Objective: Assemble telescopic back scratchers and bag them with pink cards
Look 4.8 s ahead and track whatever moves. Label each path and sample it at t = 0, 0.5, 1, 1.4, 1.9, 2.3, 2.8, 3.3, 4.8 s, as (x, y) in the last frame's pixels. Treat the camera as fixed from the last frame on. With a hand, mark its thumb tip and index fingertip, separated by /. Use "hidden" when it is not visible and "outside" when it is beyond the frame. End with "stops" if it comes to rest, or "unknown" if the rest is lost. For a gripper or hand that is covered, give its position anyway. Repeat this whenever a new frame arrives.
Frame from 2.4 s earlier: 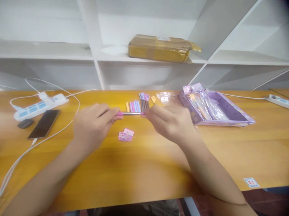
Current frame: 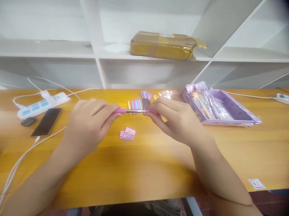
pink telescopic back scratcher: (135, 112) (142, 85) (155, 80) (152, 80) (148, 80) (152, 80) (151, 79) (149, 85) (129, 113)
left hand: (118, 115)/(118, 111) (82, 93)/(88, 91) (65, 84)/(66, 83) unknown
right hand: (151, 115)/(148, 113) (199, 81)/(199, 86) (236, 76)/(240, 71) unknown

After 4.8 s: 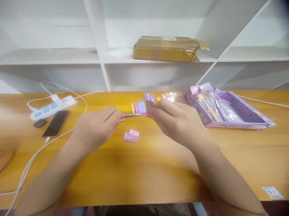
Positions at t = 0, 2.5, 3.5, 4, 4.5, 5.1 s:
pink telescopic back scratcher: (133, 115) (140, 85) (154, 75) (142, 80) (140, 98) (134, 122)
left hand: (119, 118)/(118, 118) (51, 84)/(58, 85) (62, 84)/(62, 83) (74, 88)/(71, 85) (109, 105)/(109, 102) (125, 130)/(128, 124)
right hand: (156, 112)/(151, 114) (232, 77)/(233, 78) (247, 70)/(261, 66) (214, 77)/(216, 77) (186, 90)/(178, 93) (176, 116)/(178, 114)

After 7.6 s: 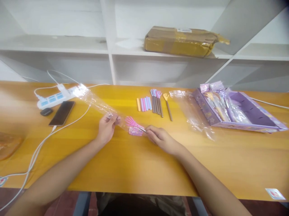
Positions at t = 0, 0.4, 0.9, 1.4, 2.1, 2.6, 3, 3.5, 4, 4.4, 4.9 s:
pink telescopic back scratcher: (142, 129) (142, 130) (140, 132) (137, 133) (127, 125) (123, 120) (121, 122) (123, 123) (125, 121) stops
clear plastic bag: (98, 105) (102, 107) (107, 110) (112, 114) (113, 114) (109, 112) (117, 118) (121, 118) (124, 118) (128, 118) (124, 117)
left hand: (117, 114)/(115, 117) (118, 116)/(118, 118) (125, 123)/(126, 122) (131, 130)/(131, 129) (129, 127)/(131, 127) (119, 116)/(120, 116) (127, 124)/(129, 125) (132, 130)/(133, 132) (132, 129)/(134, 128) (137, 137)/(138, 132) (141, 144)/(140, 138)
right hand: (147, 131)/(150, 138) (147, 132)/(148, 140) (145, 133)/(140, 131) (143, 136)/(144, 118) (143, 135)/(148, 118) (146, 131)/(147, 126) (142, 135)/(146, 131) (139, 142)/(142, 127) (141, 145)/(137, 144) (140, 142)/(139, 141) (141, 139)/(142, 127)

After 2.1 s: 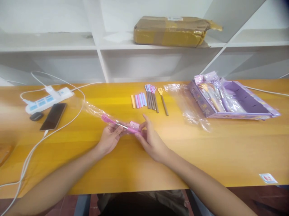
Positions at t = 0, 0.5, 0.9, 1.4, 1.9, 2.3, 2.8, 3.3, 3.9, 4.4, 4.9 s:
pink telescopic back scratcher: (121, 125) (117, 120) (114, 122) (116, 122) (118, 121) (121, 122) (120, 122) (123, 126) (123, 125) (122, 122) (128, 129)
clear plastic bag: (102, 115) (99, 113) (108, 118) (112, 118) (115, 118) (118, 118) (115, 117) (120, 121) (120, 121) (119, 118) (128, 123)
left hand: (122, 126)/(124, 126) (112, 115)/(113, 116) (120, 123)/(123, 124) (126, 129)/(127, 131) (126, 128)/(128, 126) (131, 135)/(133, 131) (136, 142)/(135, 137) (135, 147)/(134, 141) (136, 145)/(135, 142) (134, 143)/(135, 138) (131, 156)/(135, 149)
right hand: (137, 134)/(142, 115) (140, 129)/(141, 123) (137, 134)/(140, 129) (134, 141)/(137, 125) (136, 143)/(132, 143) (135, 141)/(133, 140) (136, 138)/(136, 125) (136, 140)/(137, 149) (135, 141)/(136, 147) (134, 138)/(138, 143) (135, 140)/(134, 137)

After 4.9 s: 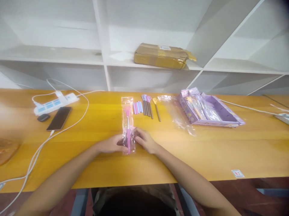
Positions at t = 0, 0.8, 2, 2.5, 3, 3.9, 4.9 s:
pink telescopic back scratcher: (128, 130) (127, 157) (135, 178) stops
clear plastic bag: (128, 125) (127, 154) (134, 173) stops
small pink card: (133, 128) (133, 128) (133, 127) (137, 124) (132, 148) (134, 138) (139, 128)
left hand: (131, 152)/(134, 147) (122, 123)/(120, 116) (134, 142)/(133, 140) (132, 140)/(132, 140) (132, 137)/(133, 137) (129, 136)/(133, 132) (127, 136)/(135, 132)
right hand: (134, 139)/(133, 138) (126, 159)/(130, 158) (134, 131)/(134, 125) (138, 125)/(138, 126) (136, 147)/(138, 149) (137, 139)/(138, 139) (142, 127)/(141, 132)

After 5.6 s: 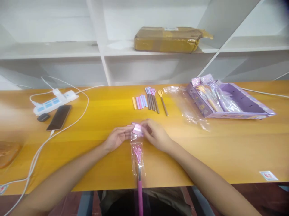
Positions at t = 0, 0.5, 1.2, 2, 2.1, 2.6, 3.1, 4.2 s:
small pink card: (138, 130) (138, 129) (137, 136) (138, 138) (138, 138) (138, 134) (134, 134) (134, 133)
left hand: (126, 130)/(135, 127) (126, 128)/(138, 129) (126, 128)/(137, 127) (128, 130)/(138, 127) (128, 129)/(138, 127) (136, 140)/(139, 127) (137, 142)/(141, 136) (135, 135)/(138, 131)
right hand: (142, 128)/(140, 127) (143, 129)/(139, 126) (142, 134)/(137, 132) (142, 130)/(141, 125) (141, 129)/(142, 124) (143, 128)/(144, 130) (141, 135)/(140, 134) (137, 140)/(139, 140)

